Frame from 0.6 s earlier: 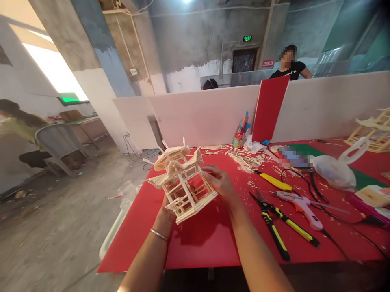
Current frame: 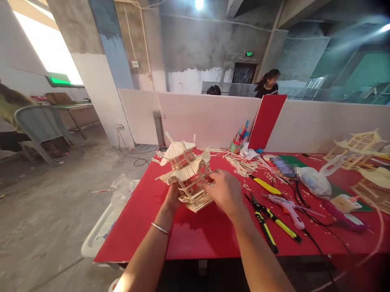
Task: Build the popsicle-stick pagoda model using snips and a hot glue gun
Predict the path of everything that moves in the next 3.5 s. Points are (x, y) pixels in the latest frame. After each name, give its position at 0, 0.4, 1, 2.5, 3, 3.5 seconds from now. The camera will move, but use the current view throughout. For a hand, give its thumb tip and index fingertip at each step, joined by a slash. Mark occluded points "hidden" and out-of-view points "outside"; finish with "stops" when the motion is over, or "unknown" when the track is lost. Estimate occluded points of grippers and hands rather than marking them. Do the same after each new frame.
right hand: (200, 181)/(204, 181) (210, 174)/(210, 180) (226, 178)/(226, 183) (236, 165)/(232, 179) (205, 201)/(200, 197) (194, 203)/(191, 210)

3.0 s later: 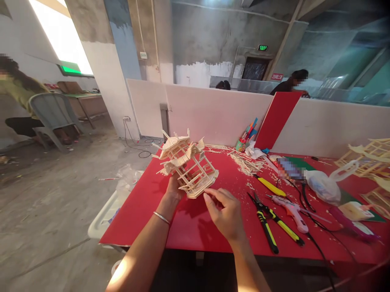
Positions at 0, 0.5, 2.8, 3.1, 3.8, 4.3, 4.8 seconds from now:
hexagonal wooden stick pagoda model: (188, 165) (191, 164) (211, 162) (214, 162) (215, 164) stops
left hand: (182, 169)/(186, 166) (185, 170)/(190, 173) (188, 170)/(186, 164) (186, 167)/(193, 169) (187, 170)/(192, 171) (183, 168)/(182, 171) (189, 176)/(194, 167)
right hand: (208, 196)/(203, 191) (196, 197)/(193, 203) (220, 169)/(215, 173) (220, 170)/(213, 170) (219, 174)/(214, 173) (221, 174)/(212, 174) (219, 174)/(210, 176)

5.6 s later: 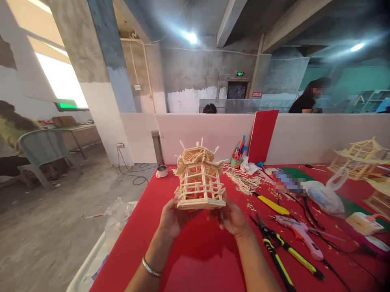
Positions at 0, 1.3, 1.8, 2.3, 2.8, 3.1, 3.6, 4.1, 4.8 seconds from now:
hexagonal wooden stick pagoda model: (199, 178) (196, 179) (198, 171) (198, 172) (201, 169) (203, 169) (202, 174) (202, 177) (198, 178)
left hand: (182, 203)/(189, 189) (183, 194)/(189, 182) (189, 185)/(193, 175) (190, 186)/(194, 177) (193, 182)/(197, 175) (194, 182)/(199, 174) (190, 177)/(201, 174) (194, 181)/(201, 174) (186, 187)/(193, 180)
right hand: (220, 195)/(208, 199) (223, 172)/(219, 192) (224, 163)/(221, 183) (217, 168)/(218, 184) (222, 169)/(219, 182) (222, 169)/(219, 182) (222, 173)/(214, 181) (224, 176)/(221, 179) (214, 156)/(209, 156)

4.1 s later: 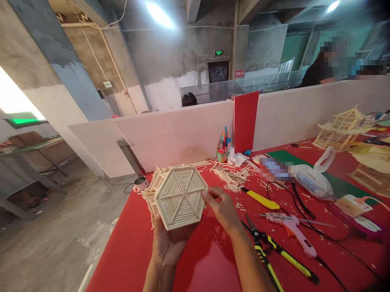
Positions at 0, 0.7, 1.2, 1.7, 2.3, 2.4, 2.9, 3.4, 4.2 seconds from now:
hexagonal wooden stick pagoda model: (177, 196) (171, 201) (167, 202) (165, 203) (171, 206) (170, 204) (166, 207) (162, 217) (162, 223)
yellow utility knife: (261, 199) (261, 199) (261, 199) (261, 199) (261, 199) (261, 199) (261, 199) (256, 196) (218, 206)
left hand: (167, 204)/(176, 192) (159, 213)/(169, 199) (158, 214)/(167, 200) (156, 212)/(163, 196) (149, 211)/(169, 204) (145, 213)/(164, 204) (145, 217)/(153, 208) (138, 227)/(147, 217) (135, 239)/(140, 218)
right hand: (202, 191)/(201, 192) (185, 172)/(179, 171) (180, 174)/(176, 173) (193, 184)/(192, 171) (186, 183)/(186, 182) (188, 180)/(188, 181) (189, 185)/(187, 187) (243, 194)/(245, 189) (226, 207)/(211, 196)

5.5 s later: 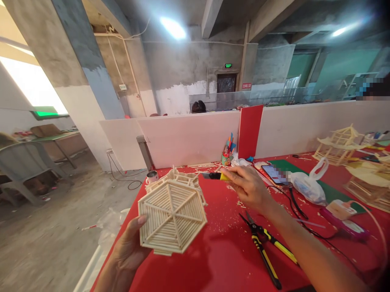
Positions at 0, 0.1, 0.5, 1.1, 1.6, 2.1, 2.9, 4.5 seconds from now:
hexagonal wooden stick pagoda model: (173, 212) (175, 210) (172, 206) (171, 201) (170, 200) (171, 201) hidden (174, 202)
yellow utility knife: (225, 177) (227, 178) (222, 194) (220, 183) (212, 182) (209, 189) (207, 175) (222, 199)
left hand: (145, 218)/(158, 201) (147, 215)/(161, 201) (149, 212)/(162, 198) (155, 208)/(159, 193) (157, 208)/(161, 195) (162, 209)/(164, 193) unknown
right hand: (231, 182)/(220, 171) (232, 182)/(223, 170) (229, 194)/(215, 185) (205, 190)/(208, 184) (202, 182)/(208, 192) (199, 186)/(206, 197) (198, 180)/(198, 186) (212, 196)/(212, 193)

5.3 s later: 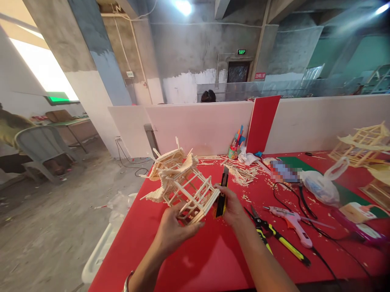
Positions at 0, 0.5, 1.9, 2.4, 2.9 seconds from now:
yellow utility knife: (222, 192) (224, 193) (222, 194) (211, 195) (218, 193)
left hand: (204, 223)/(199, 216) (204, 219)/(197, 215) (193, 219)/(185, 207) (195, 216)/(194, 208) (195, 217)/(199, 210)
right hand: (217, 186)/(215, 187) (218, 187)/(216, 187) (216, 187)/(213, 189) (204, 193)/(204, 193) (215, 196)/(217, 188)

